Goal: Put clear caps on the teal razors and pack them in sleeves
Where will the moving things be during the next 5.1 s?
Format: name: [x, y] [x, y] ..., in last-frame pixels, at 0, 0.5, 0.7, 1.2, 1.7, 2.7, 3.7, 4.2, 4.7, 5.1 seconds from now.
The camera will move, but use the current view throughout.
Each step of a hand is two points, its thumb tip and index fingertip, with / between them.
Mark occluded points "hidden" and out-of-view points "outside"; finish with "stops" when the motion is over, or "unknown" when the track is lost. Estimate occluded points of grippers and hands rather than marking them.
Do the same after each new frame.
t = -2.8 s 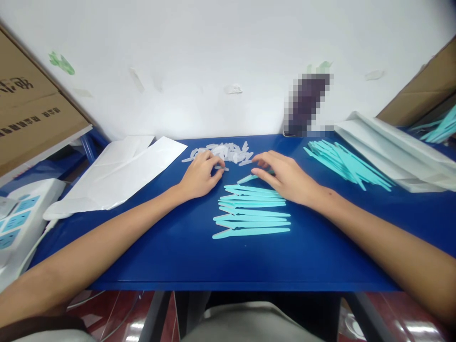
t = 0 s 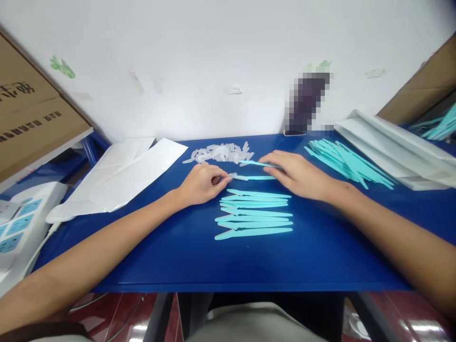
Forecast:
teal razor: hidden hidden hidden hidden hidden [259, 195] [255, 194] [260, 192] [261, 188] [264, 172]
teal razor: [262, 164] [256, 174] [254, 176] stops
left hand: [231, 179]/[227, 183] [231, 179]/[232, 179] [233, 181]/[233, 179] [227, 172]/[231, 169] [226, 171]/[232, 170] [228, 169]/[226, 181] [229, 175]/[232, 175] [233, 190]/[236, 195] [231, 178]/[236, 177] [231, 173]/[234, 171]
right hand: [266, 169]/[259, 167] [265, 175]/[254, 173] [262, 177]/[252, 177] [261, 177]/[254, 175] [255, 173]/[246, 170] [264, 169]/[264, 173] [259, 193]/[261, 198] [264, 194]/[262, 194] [273, 193]/[281, 199] [274, 177]/[276, 180]

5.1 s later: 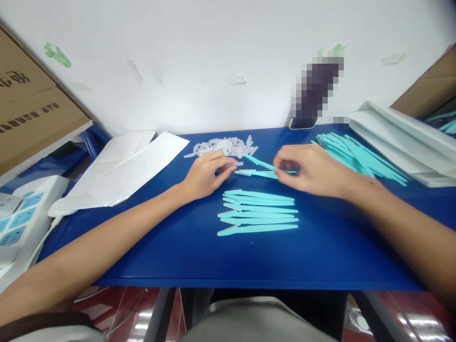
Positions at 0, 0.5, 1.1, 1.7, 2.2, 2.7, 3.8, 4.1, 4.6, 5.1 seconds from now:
teal razor: hidden hidden [257, 195] [256, 192] [256, 189] [260, 160] [257, 173] hidden hidden hidden
teal razor: [269, 166] [265, 164] [260, 180] [259, 182] [259, 182] [259, 182] hidden hidden hidden hidden
clear plastic cap: [238, 163] [237, 166] [242, 179] hidden hidden hidden hidden hidden hidden hidden
left hand: [234, 168]/[237, 166] [233, 168]/[238, 167] [229, 167]/[240, 153] [229, 166]/[233, 166] [226, 168]/[223, 170] [228, 163]/[232, 159] [224, 162]/[231, 159] [228, 168]/[228, 175] [227, 163]/[230, 167] [230, 169]/[238, 152]
right hand: [279, 172]/[281, 175] [274, 167]/[269, 169] [267, 178]/[270, 180] [266, 194]/[271, 200] [266, 186]/[272, 193] [273, 164]/[264, 162] [269, 173]/[263, 174] [263, 186]/[257, 186] [258, 197]/[254, 199] [262, 194]/[248, 190]

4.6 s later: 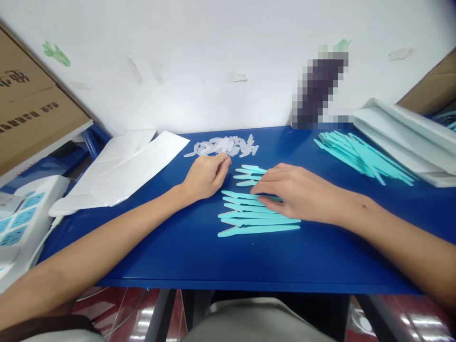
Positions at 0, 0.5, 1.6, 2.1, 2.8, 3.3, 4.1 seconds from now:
teal razor: [254, 197] [255, 195] [267, 168] [267, 169] [262, 178] [265, 178] hidden
clear plastic cap: hidden hidden [226, 157] [236, 161] [240, 176] hidden hidden
left hand: [228, 162]/[230, 166] [231, 168]/[239, 151] [228, 156]/[232, 155] [232, 160]/[230, 159] [238, 174]/[239, 178] [226, 164]/[232, 162] [228, 165]/[236, 164]
right hand: [259, 198]/[255, 200] [264, 194]/[249, 190] [273, 174]/[270, 173] [274, 174]/[271, 174] [267, 180]/[261, 183] [267, 173]/[267, 176] [270, 201]/[268, 203]

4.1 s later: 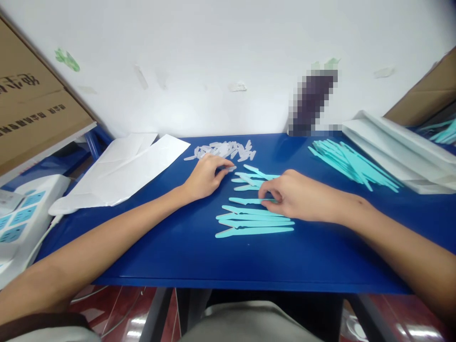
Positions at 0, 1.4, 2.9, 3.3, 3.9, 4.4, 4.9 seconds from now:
teal razor: [255, 212] [255, 212] [255, 212] [255, 212] [253, 206] [255, 188] [251, 185]
teal razor: [256, 201] [273, 168] [247, 179] [252, 193] stops
clear plastic cap: [232, 168] [226, 174] [230, 180] hidden hidden hidden hidden
clear plastic cap: hidden hidden hidden hidden hidden [214, 178] [228, 186]
left hand: [227, 169]/[235, 168] [220, 177]/[227, 174] [223, 176]/[227, 176] [202, 160]/[207, 156] [209, 174]/[215, 166] [210, 178]/[215, 179] [227, 190]/[226, 188]
right hand: [266, 204]/[264, 206] [263, 181]/[261, 168] [254, 181]/[249, 179] [257, 189]/[253, 186] [260, 206]/[262, 210] [260, 190]/[259, 194] [262, 184]/[260, 185]

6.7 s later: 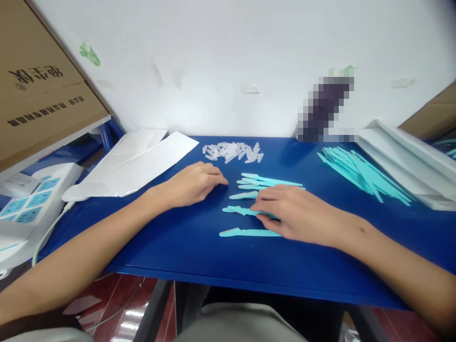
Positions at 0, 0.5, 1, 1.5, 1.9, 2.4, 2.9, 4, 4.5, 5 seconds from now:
teal razor: [251, 213] [257, 208] [257, 208] [257, 208] [257, 208] [258, 208] [255, 206] [259, 172] [260, 176] hidden
teal razor: [251, 210] [260, 192] [262, 183] [256, 189] [264, 181] hidden hidden hidden hidden hidden
clear plastic cap: hidden [231, 182] [235, 179] [243, 188] hidden hidden hidden hidden hidden hidden
clear plastic cap: hidden hidden hidden hidden hidden hidden [220, 182] [228, 167] [236, 173] hidden
left hand: [219, 183]/[228, 186] [225, 182]/[228, 184] [228, 180]/[234, 180] [237, 190]/[245, 189] [215, 168]/[222, 158] [219, 177]/[225, 176] [218, 182]/[218, 181] [220, 169]/[224, 166] [231, 178]/[234, 166] [219, 171]/[221, 162]
right hand: [260, 214]/[258, 219] [266, 199]/[266, 203] [273, 186]/[265, 187] [264, 192]/[258, 194] [269, 183]/[265, 182] [264, 209]/[262, 208] [267, 209]/[275, 219] [279, 175]/[270, 178] [275, 178]/[269, 180] [273, 182]/[271, 183]

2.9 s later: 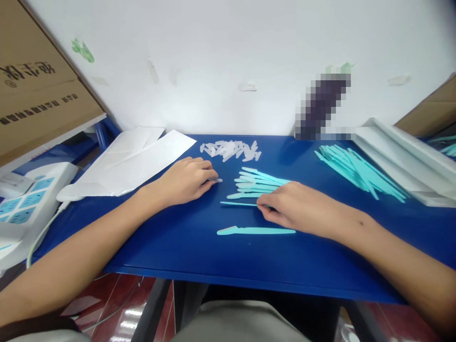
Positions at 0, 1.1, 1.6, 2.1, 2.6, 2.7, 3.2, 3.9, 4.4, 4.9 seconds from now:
teal razor: [256, 231] [256, 231] [256, 231] [256, 231] [249, 225] [245, 219] [247, 219] [258, 173] [255, 188] [262, 169]
teal razor: [253, 204] [256, 170] [258, 174] hidden hidden hidden hidden hidden hidden hidden
clear plastic cap: [218, 181] [225, 165] [234, 171] hidden hidden hidden hidden hidden hidden hidden
clear plastic cap: hidden hidden hidden hidden hidden [229, 182] [218, 174] [231, 168] [242, 188] hidden
left hand: [215, 181]/[215, 180] [218, 167]/[222, 165] [228, 176]/[232, 165] [217, 170]/[218, 161] [221, 181]/[232, 183] [222, 181]/[229, 182] [216, 177]/[220, 176] [231, 172]/[226, 168] [242, 186]/[240, 184] [233, 192]/[239, 178]
right hand: [264, 208]/[272, 217] [276, 173]/[268, 176] [273, 176]/[267, 179] [270, 180]/[269, 181] [254, 227]/[253, 227] [254, 219]/[254, 222] [258, 218]/[257, 221] [272, 180]/[258, 174] [265, 189]/[252, 186] [275, 172]/[267, 170]

